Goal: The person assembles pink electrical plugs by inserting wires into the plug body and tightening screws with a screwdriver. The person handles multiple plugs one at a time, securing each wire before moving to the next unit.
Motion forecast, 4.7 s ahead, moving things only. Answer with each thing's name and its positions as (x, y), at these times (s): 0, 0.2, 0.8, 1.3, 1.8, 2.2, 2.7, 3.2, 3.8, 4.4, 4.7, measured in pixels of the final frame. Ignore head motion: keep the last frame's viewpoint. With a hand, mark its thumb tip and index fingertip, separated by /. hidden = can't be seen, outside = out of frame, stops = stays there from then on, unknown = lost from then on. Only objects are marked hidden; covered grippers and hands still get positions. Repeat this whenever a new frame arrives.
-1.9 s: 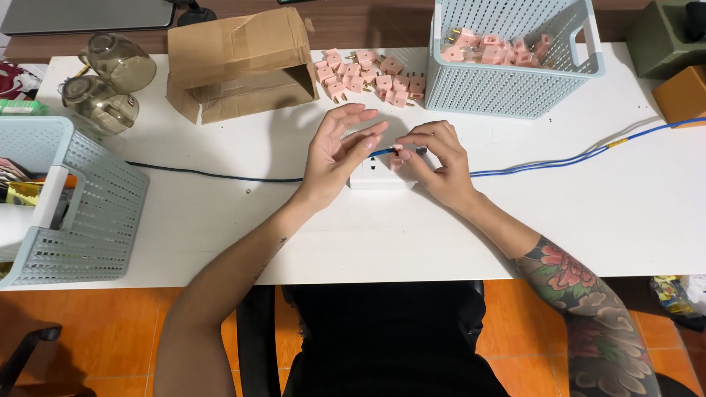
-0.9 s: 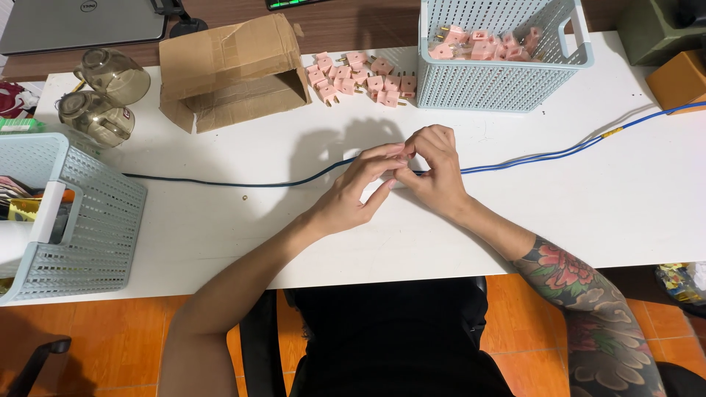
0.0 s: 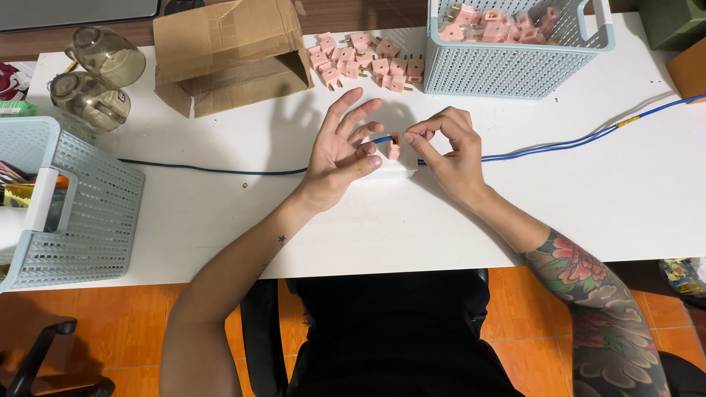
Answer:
left hand: (380, 161)/(358, 92) (381, 167)/(362, 95) (384, 152)/(372, 106) (387, 155)/(393, 124) (372, 148)/(363, 101) (364, 148)/(358, 93) (376, 154)/(374, 104) (372, 152)/(369, 100) (379, 151)/(360, 98) (374, 141)/(355, 98) (371, 138)/(351, 95)
right hand: (407, 133)/(410, 131) (407, 135)/(407, 132) (398, 147)/(396, 141) (397, 148)/(400, 146) (430, 144)/(422, 152) (391, 156)/(399, 157) (376, 177)/(381, 155) (396, 154)/(394, 150) (403, 143)/(396, 139) (408, 130)/(405, 127) (402, 132)/(400, 126)

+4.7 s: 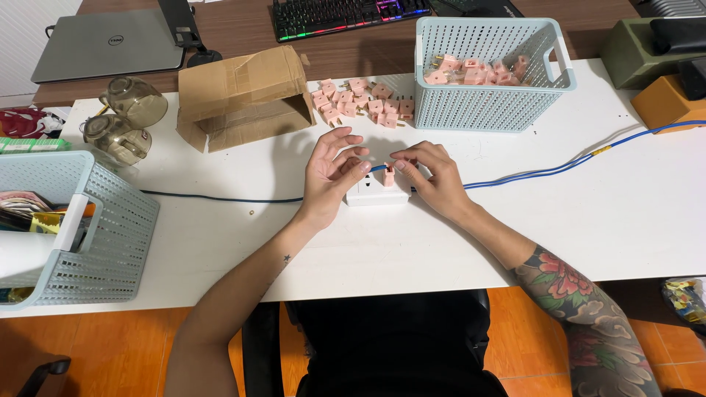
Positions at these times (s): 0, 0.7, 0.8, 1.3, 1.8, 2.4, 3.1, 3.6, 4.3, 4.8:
left hand: (368, 167)/(349, 131) (364, 165)/(348, 129) (365, 166)/(349, 130) (364, 164)/(349, 130) (356, 159)/(349, 131) (366, 167)/(350, 131) (374, 174)/(372, 148) (379, 199)/(377, 165) (379, 201)/(376, 163) (380, 179)/(368, 180)
right hand: (396, 162)/(394, 157) (393, 163)/(388, 158) (393, 163)/(388, 159) (392, 165)/(387, 162) (393, 165)/(387, 162) (393, 165)/(386, 162) (397, 162)/(392, 149) (404, 157)/(400, 158) (386, 167)/(385, 162) (382, 179)/(378, 149)

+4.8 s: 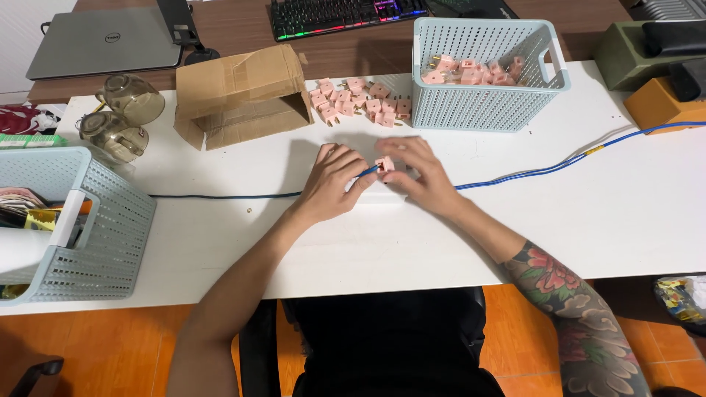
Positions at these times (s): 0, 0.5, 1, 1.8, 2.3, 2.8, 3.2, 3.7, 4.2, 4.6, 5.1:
pink electrical plug: (385, 167) (330, 147) (331, 148) (350, 158) (369, 170) (369, 168) (373, 168) (377, 179) (377, 188) stops
dark blue plug cable: (260, 195) (237, 194) (235, 189) (241, 184) (247, 175) stops
white socket box with blue cord: (376, 191) (376, 191) (371, 182) (388, 135) stops
clear-handled screwdriver: hidden (394, 159) (396, 160) (412, 154) (401, 165) (387, 176) (401, 170) (416, 128) (391, 160) (389, 162) (384, 172)
left hand: (377, 177)/(366, 179) (307, 145)/(319, 155) (311, 150)/(320, 155) (335, 157)/(336, 162) (356, 173)/(358, 172) (358, 174)/(370, 157) (377, 170)/(382, 161) (378, 188)/(376, 167) (381, 196)/(373, 182) (382, 197)/(372, 184) (384, 199)/(373, 188)
right hand: (380, 177)/(376, 147) (403, 163)/(395, 154) (391, 189)/(394, 155) (405, 153)/(400, 125) (376, 167)/(374, 174) (372, 176)/(370, 171) (378, 178)/(377, 158) (405, 131)/(419, 117) (394, 160)/(385, 139) (390, 164)/(383, 143) (385, 167)/(378, 156)

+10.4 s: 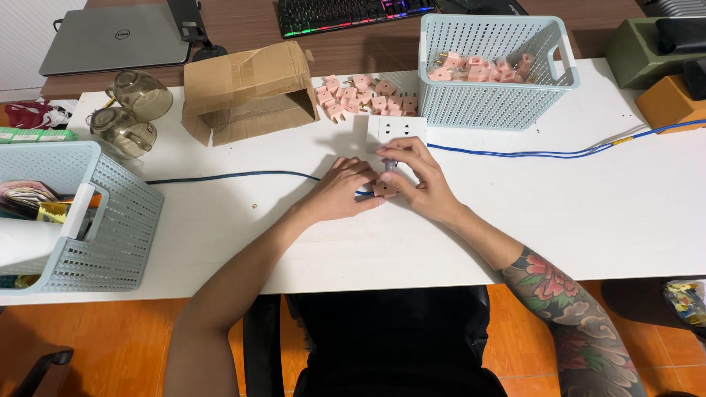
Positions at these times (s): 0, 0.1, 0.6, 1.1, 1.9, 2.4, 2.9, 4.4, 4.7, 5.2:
pink electrical plug: (385, 189) (385, 187) (384, 180) (348, 142) (350, 146) (364, 164) (374, 187) (383, 191) stops
dark blue plug cable: (257, 172) (257, 172) (257, 173) (243, 174) (239, 174) (245, 176) (253, 179) stops
clear-handled screwdriver: (389, 167) (388, 166) (446, 123) (418, 185) (398, 190) (411, 170) (400, 190) (407, 152) (397, 160) (393, 165)
left hand: (383, 201)/(378, 184) (382, 200)/(379, 185) (376, 175)/(386, 159) (331, 135)/(339, 125) (336, 137)/(341, 128) (353, 154)/(359, 145) (375, 194)/(378, 168) (385, 200)/(387, 185) (384, 200)/(381, 188) (386, 200)/(380, 189)
right hand: (383, 173)/(378, 148) (386, 170)/(380, 149) (446, 130)/(445, 101) (400, 184)/(391, 182) (385, 192)/(372, 183) (384, 174)/(381, 151) (382, 199)/(383, 185) (405, 148)/(403, 126) (400, 154)/(390, 138) (396, 166)/(387, 145)

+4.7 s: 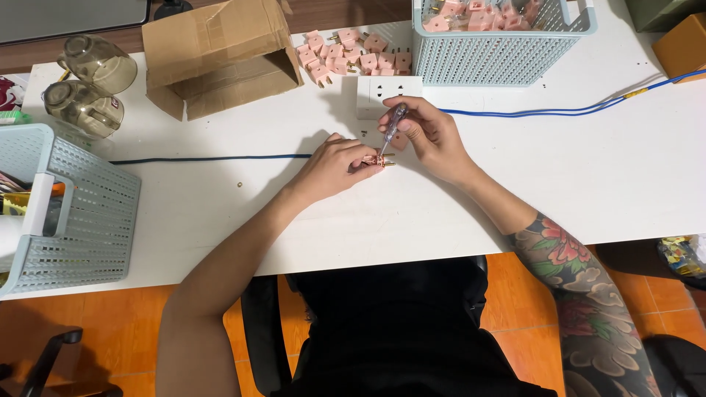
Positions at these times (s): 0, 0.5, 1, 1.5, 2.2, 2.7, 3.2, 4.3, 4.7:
clear-handled screwdriver: (392, 128) (388, 134) (389, 136) (387, 137) (385, 136) (395, 128) (408, 110) (386, 131) (385, 134)
left hand: (380, 171)/(376, 158) (381, 171)/(375, 159) (381, 171)/(371, 161) (380, 169)/(376, 155) (379, 167)/(378, 150) (381, 165)/(377, 149) (348, 141)/(351, 128) (377, 172)/(378, 167) (380, 173)/(381, 170)
right hand: (395, 121)/(383, 102) (391, 134)/(380, 110) (391, 131)/(377, 112) (381, 145)/(376, 118) (383, 140)/(378, 114) (397, 127)/(396, 98) (409, 109)/(414, 80) (386, 134)/(382, 104) (384, 133)/(379, 110)

